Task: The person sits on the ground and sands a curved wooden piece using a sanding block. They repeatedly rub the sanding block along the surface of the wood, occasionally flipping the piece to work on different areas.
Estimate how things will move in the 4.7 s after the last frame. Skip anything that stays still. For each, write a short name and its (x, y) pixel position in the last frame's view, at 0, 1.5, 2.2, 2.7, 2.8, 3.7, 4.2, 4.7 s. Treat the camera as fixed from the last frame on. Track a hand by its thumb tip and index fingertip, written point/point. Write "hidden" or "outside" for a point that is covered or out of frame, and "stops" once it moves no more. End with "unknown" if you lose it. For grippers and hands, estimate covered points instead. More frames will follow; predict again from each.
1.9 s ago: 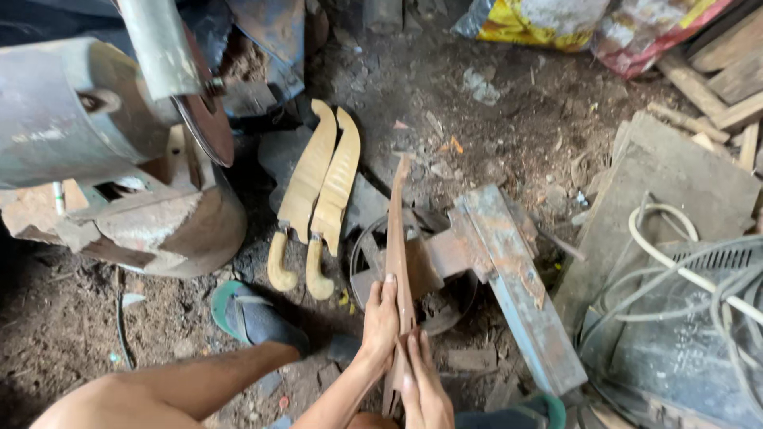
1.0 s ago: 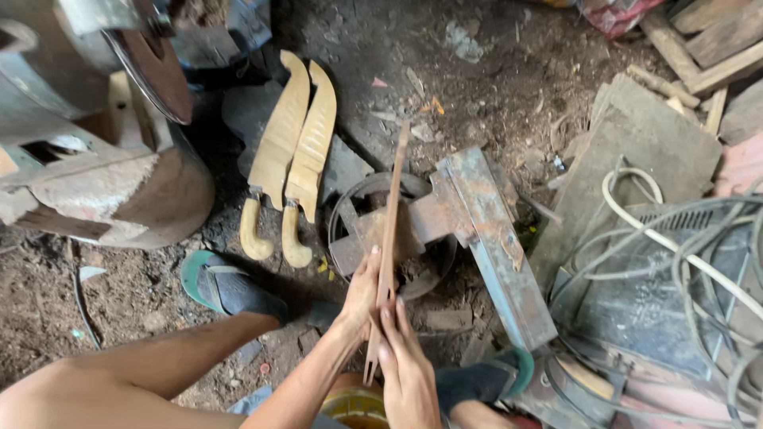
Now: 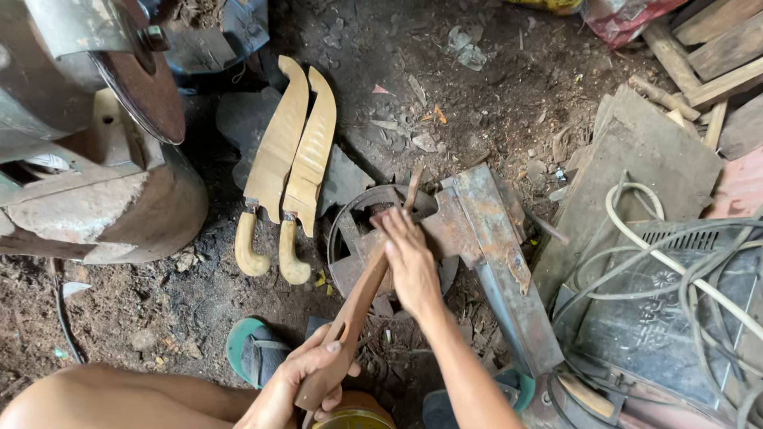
curved brown wooden sheath: (362, 298) (399, 285) (393, 267) (394, 270) (393, 278) (381, 252) stops
red sanding block: (381, 220) (386, 227) (378, 287) (388, 287) (398, 332) (382, 299) (380, 309) (381, 318)
left hand: (336, 341)/(347, 325) (413, 398)/(388, 343) (407, 381)/(380, 343) (408, 393)/(374, 345) (405, 385)/(371, 342) (354, 293)/(383, 299) (356, 286)/(389, 295) (355, 287)/(388, 295)
right hand: (388, 257)/(380, 231) (385, 254)/(394, 227) (382, 314)/(386, 282) (391, 303)/(394, 273) (409, 338)/(405, 310) (385, 321)/(388, 291) (382, 329)/(388, 298) (383, 333)/(388, 301)

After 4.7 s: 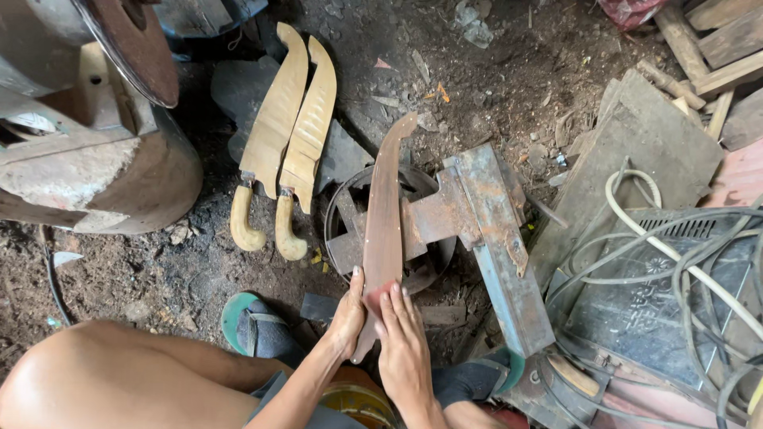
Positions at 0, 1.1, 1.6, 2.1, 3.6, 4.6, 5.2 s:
red sanding block: (379, 299) (381, 321) (384, 326) (378, 321) (368, 194) (386, 260) (386, 277)
left hand: (355, 267)/(387, 277) (357, 268)/(388, 281) (359, 268)/(383, 280) (361, 268)/(394, 284) (362, 274)/(399, 294) (362, 282)/(395, 296) (365, 279)/(386, 285)
right hand: (381, 313)/(387, 282) (382, 336)/(389, 303) (385, 340)/(393, 308) (375, 336)/(378, 303) (368, 218)/(371, 191) (384, 276)/(388, 247) (383, 290)/(390, 258)

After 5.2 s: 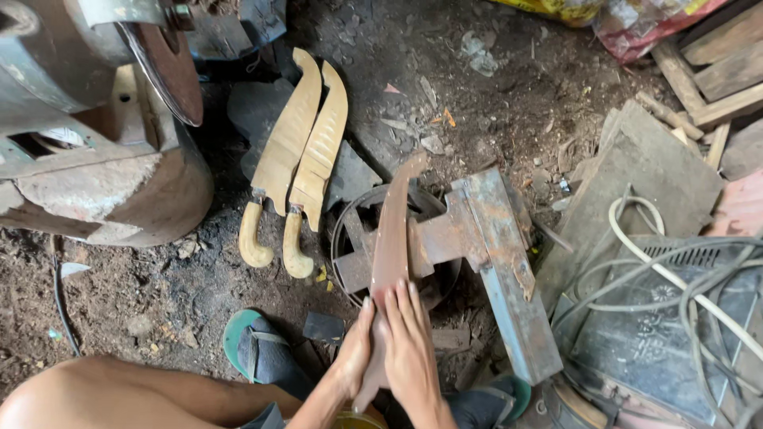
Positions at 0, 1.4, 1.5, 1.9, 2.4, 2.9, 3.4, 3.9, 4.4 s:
curved brown wooden sheath: (390, 268) (356, 247) (334, 260) (252, 277) (273, 286) (256, 314) (259, 326) (251, 323) (239, 323)
red sanding block: (386, 296) (445, 323) (448, 309) (453, 310) (383, 348) (369, 334) stops
yellow and dark grey sanding block: (324, 327) (324, 327) (324, 327) (324, 327) (324, 327) (324, 327) (320, 324) (326, 328) (407, 321)
left hand: (366, 298)/(387, 304) (380, 305)/(386, 259) (320, 251)/(334, 235) (239, 270)/(236, 248) (254, 276)/(247, 258) (213, 325)/(207, 304) (215, 349)/(209, 329) (180, 350)/(153, 312) (133, 348)/(117, 330)
right hand: (384, 309)/(390, 277) (433, 307)/(423, 279) (435, 302)/(426, 276) (460, 308)/(449, 296) (384, 350)/(393, 335) (339, 336)/(330, 304) (332, 346)/(318, 321) (333, 336)/(331, 319) (403, 319)/(406, 299)

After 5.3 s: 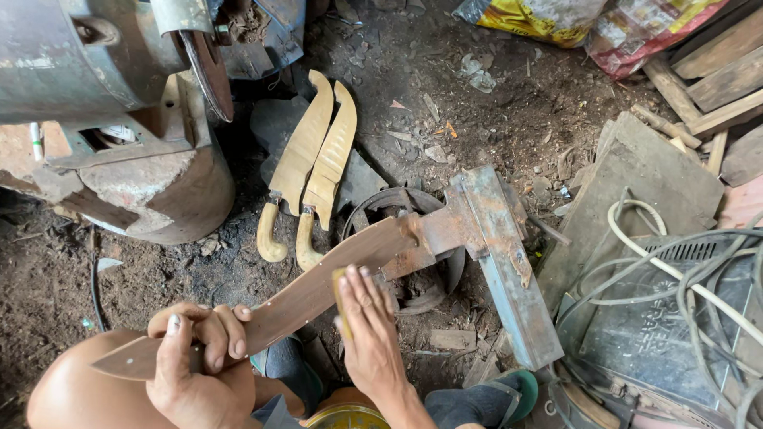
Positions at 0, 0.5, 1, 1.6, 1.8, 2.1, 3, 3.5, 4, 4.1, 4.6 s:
curved brown wooden sheath: (280, 313) (281, 303) (286, 304) (288, 307) (291, 307) (291, 311) (296, 317) (299, 302) (281, 293) (304, 275) (384, 260)
yellow and dark grey sanding block: (345, 298) (372, 230) (372, 223) (407, 225) (367, 240) (407, 223) (406, 222) (403, 226) (442, 252) (452, 280) (446, 370)
left hand: (174, 326)/(201, 324) (175, 309)/(203, 313) (176, 308)/(203, 319) (177, 320)/(206, 327) (178, 317)/(207, 324) (185, 320)/(213, 319) (196, 334)/(232, 322) (214, 304)/(243, 303) (160, 232)/(218, 252) (178, 177)/(232, 202) (371, 261)/(404, 291)
right hand: (355, 303)/(355, 270) (358, 291)/(356, 257) (372, 280)/(370, 249) (391, 261)/(386, 249) (361, 295)/(361, 260) (381, 275)/(382, 239) (384, 249)/(389, 217) (385, 255)/(389, 223) (434, 264)/(438, 234) (454, 278)/(441, 260) (456, 361)/(443, 346)

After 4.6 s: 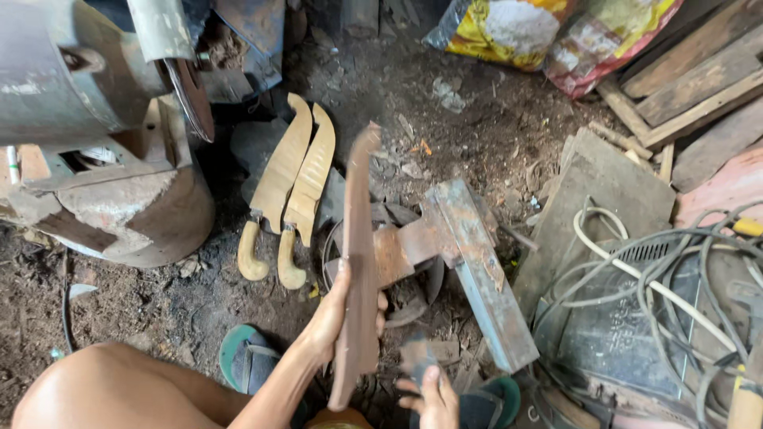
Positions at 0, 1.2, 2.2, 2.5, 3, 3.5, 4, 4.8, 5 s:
curved brown wooden sheath: (360, 262) (380, 238) (377, 235) (379, 230) (378, 235) (378, 232) (380, 230) stops
yellow and dark grey sanding block: (418, 359) (384, 271) (369, 260) (373, 243) (376, 247) (376, 244) (376, 249) (378, 273) (378, 249)
left hand: (347, 262)/(380, 292) (367, 259)/(362, 248) (363, 284)/(351, 257) (363, 285)/(351, 257) (365, 284)/(354, 256) (372, 291)/(359, 266) (383, 192)/(374, 192) (390, 183)/(387, 184) (389, 185)/(385, 183)
right hand: (434, 358)/(421, 346) (384, 290)/(387, 265) (374, 274)/(376, 254) (375, 264)/(380, 244) (375, 261)/(379, 241) (376, 259)/(383, 241) (376, 264)/(382, 243) (379, 285)/(383, 261) (379, 275)/(384, 253)

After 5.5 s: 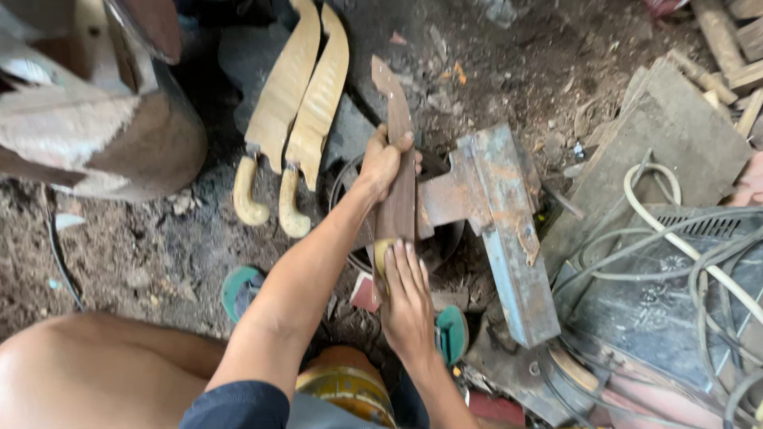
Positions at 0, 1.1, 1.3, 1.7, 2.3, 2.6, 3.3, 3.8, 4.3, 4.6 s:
curved brown wooden sheath: (397, 191) (344, 153) (345, 180) (367, 284) (337, 320) (318, 306) (331, 294) (320, 284) (316, 282) (324, 283)
yellow and dark grey sanding block: (384, 255) (426, 230) (401, 281) (353, 328) (372, 277) (361, 269) (367, 245) (330, 267) (324, 262) (384, 204)
left hand: (409, 137)/(406, 138) (336, 159)/(396, 180) (312, 181)/(387, 202) (352, 252)/(394, 268) (267, 307)/(335, 306) (264, 361)/(270, 300) (280, 375)/(278, 297) (279, 368)/(277, 291) stops
right hand: (387, 295)/(391, 265) (426, 250)/(427, 226) (403, 303)/(408, 258) (357, 362)/(360, 311) (373, 313)/(376, 272) (357, 308)/(359, 268) (357, 289)/(347, 253) (354, 296)/(343, 263) (347, 294)/(341, 258) (384, 240)/(378, 205)

